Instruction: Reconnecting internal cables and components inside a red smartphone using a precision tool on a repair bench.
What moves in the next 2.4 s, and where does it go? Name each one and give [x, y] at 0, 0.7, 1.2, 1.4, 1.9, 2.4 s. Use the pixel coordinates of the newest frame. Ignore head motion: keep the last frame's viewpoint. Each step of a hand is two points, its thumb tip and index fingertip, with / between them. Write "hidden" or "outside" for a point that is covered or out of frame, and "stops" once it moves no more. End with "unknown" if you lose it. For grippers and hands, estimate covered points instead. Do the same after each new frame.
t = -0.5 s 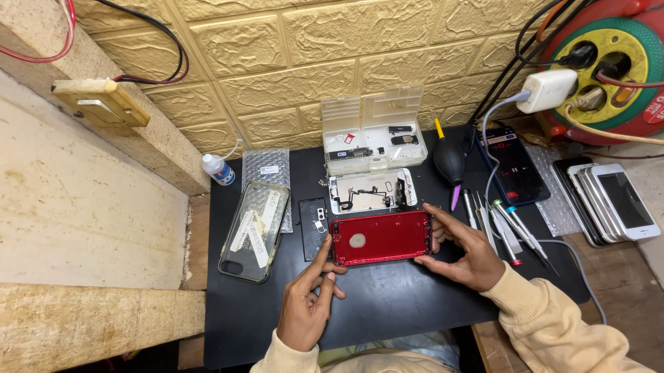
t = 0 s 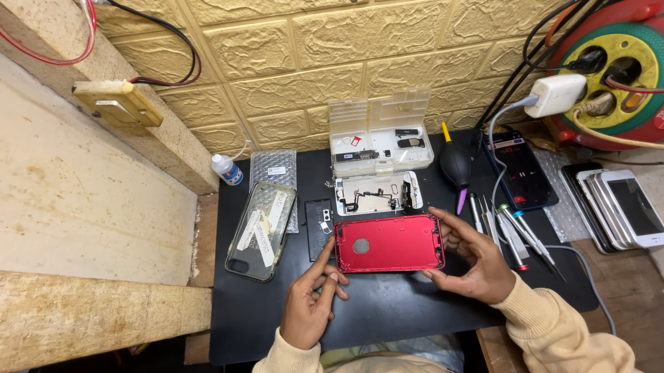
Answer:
red smartphone back housing: [389, 243] [390, 244] [384, 248] [385, 248] [383, 249] [390, 268]
left hand: [335, 275]/[331, 238] [334, 274]/[330, 239] [339, 282]/[331, 242] [339, 283]/[334, 243] [352, 288]/[332, 243] [354, 301]/[334, 260]
right hand: [425, 275]/[430, 209] [429, 278]/[434, 210] [424, 276]/[423, 213] [424, 274]/[422, 213] [424, 276]/[420, 214] [430, 294]/[419, 237]

